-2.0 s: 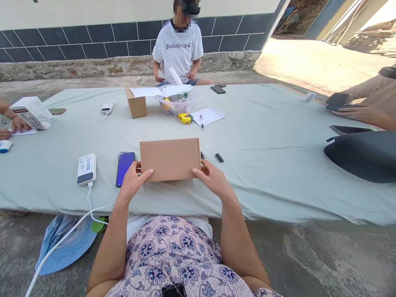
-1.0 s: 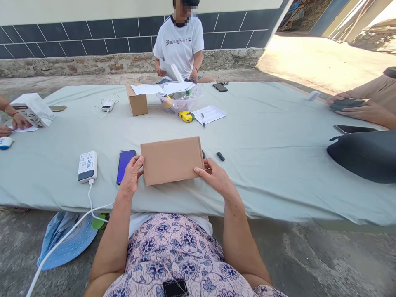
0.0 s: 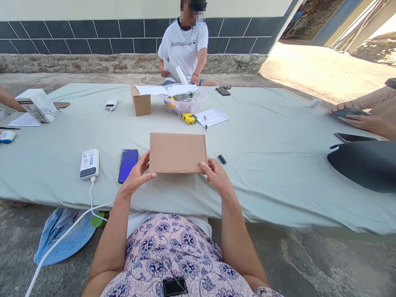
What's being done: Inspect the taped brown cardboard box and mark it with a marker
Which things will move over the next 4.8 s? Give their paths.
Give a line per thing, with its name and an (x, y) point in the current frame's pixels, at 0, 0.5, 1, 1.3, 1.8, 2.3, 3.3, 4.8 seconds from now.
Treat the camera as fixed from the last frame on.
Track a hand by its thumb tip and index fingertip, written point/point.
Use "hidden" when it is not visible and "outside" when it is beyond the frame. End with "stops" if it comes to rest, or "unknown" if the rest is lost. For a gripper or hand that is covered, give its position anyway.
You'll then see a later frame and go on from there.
taped brown cardboard box: (178, 153) (176, 153) (173, 156) (173, 157) (174, 157) (172, 157) (173, 165) (176, 173)
left hand: (158, 172)/(152, 148) (162, 168)/(152, 150) (170, 169)/(152, 150) (172, 167)/(154, 151) (162, 166)/(149, 150) (157, 163)/(146, 151) (146, 160)/(141, 153) (142, 156)/(142, 157)
right hand: (200, 162)/(200, 164) (190, 165)/(202, 153) (180, 165)/(197, 150) (176, 165)/(191, 153) (190, 164)/(198, 151) (197, 166)/(199, 153) (200, 179)/(210, 145) (198, 170)/(198, 158)

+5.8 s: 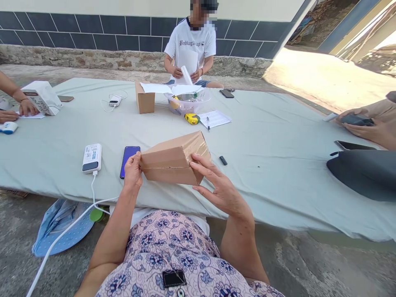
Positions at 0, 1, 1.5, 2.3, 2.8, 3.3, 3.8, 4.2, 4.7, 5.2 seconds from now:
taped brown cardboard box: (174, 160) (187, 153) (187, 153) (179, 162) (176, 159) (177, 158) (183, 158) (192, 162) (185, 158) (185, 159)
left hand: (140, 150)/(139, 157) (155, 158)/(152, 143) (162, 171)/(157, 146) (171, 165)/(153, 149) (164, 160)/(144, 147) (151, 155)/(148, 146) (166, 164)/(168, 150) (182, 178)/(189, 162) (172, 171)/(152, 143) (171, 168)/(159, 148)
right hand: (194, 185)/(190, 162) (218, 160)/(221, 150) (220, 158)/(220, 152) (188, 164)/(207, 148) (196, 163)/(205, 148) (209, 160)/(203, 153) (196, 167)/(204, 149) (181, 186)/(198, 139) (189, 186)/(219, 137) (197, 172)/(210, 142)

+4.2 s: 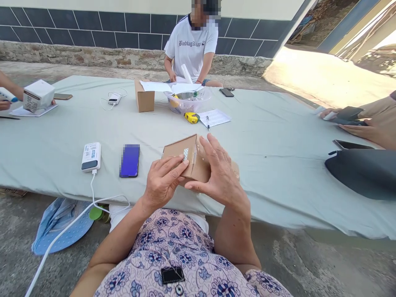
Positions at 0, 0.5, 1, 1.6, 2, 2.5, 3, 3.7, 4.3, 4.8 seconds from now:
taped brown cardboard box: (192, 161) (185, 157) (185, 158) (185, 159) (185, 159) (185, 160) (184, 160) (184, 165) (191, 174) (192, 175)
left hand: (182, 177)/(189, 161) (172, 170)/(152, 142) (171, 167)/(159, 146) (170, 165)/(164, 149) (170, 164)/(164, 148) (166, 163)/(163, 148) (167, 165)/(164, 148) (173, 177)/(158, 141) (189, 189)/(167, 147) (191, 195)/(168, 147)
right hand: (181, 184)/(198, 138) (189, 185)/(220, 136) (197, 171)/(210, 141) (199, 166)/(198, 155) (202, 166)/(198, 153) (204, 162)/(198, 152) (204, 162)/(198, 153) (216, 157)/(205, 149) (195, 162)/(224, 136) (193, 160)/(224, 136)

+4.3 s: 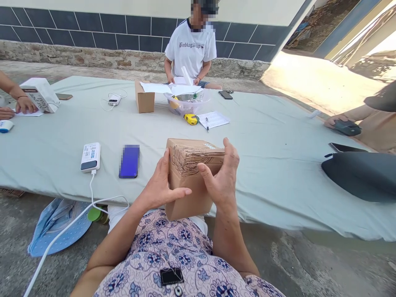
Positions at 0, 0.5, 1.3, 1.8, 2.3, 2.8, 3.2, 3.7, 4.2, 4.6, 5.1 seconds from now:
taped brown cardboard box: (191, 175) (191, 176) (176, 170) (176, 170) (177, 169) (177, 170) (177, 170) (179, 170) (177, 169) (178, 157) (181, 148)
black marker pen: hidden hidden (206, 165) (206, 164) (218, 146) (190, 166) (186, 169) (204, 163) (230, 149) (210, 157) (208, 155)
left hand: (189, 190)/(166, 147) (190, 195)/(167, 148) (168, 167)/(151, 144) (167, 167)/(151, 142) (166, 169)/(152, 143) (167, 171)/(151, 143) (167, 172)/(151, 143) (169, 173)/(152, 144) (166, 170)/(152, 144) (166, 160)/(154, 138) (169, 158)/(157, 131)
right hand: (195, 163)/(223, 138) (193, 160)/(223, 137) (208, 157)/(210, 149) (204, 170)/(201, 166) (211, 156)/(216, 146) (190, 173)/(189, 169) (186, 177)/(184, 168) (202, 169)/(201, 163) (227, 157)/(224, 151) (205, 165)/(205, 160) (205, 163)/(202, 156)

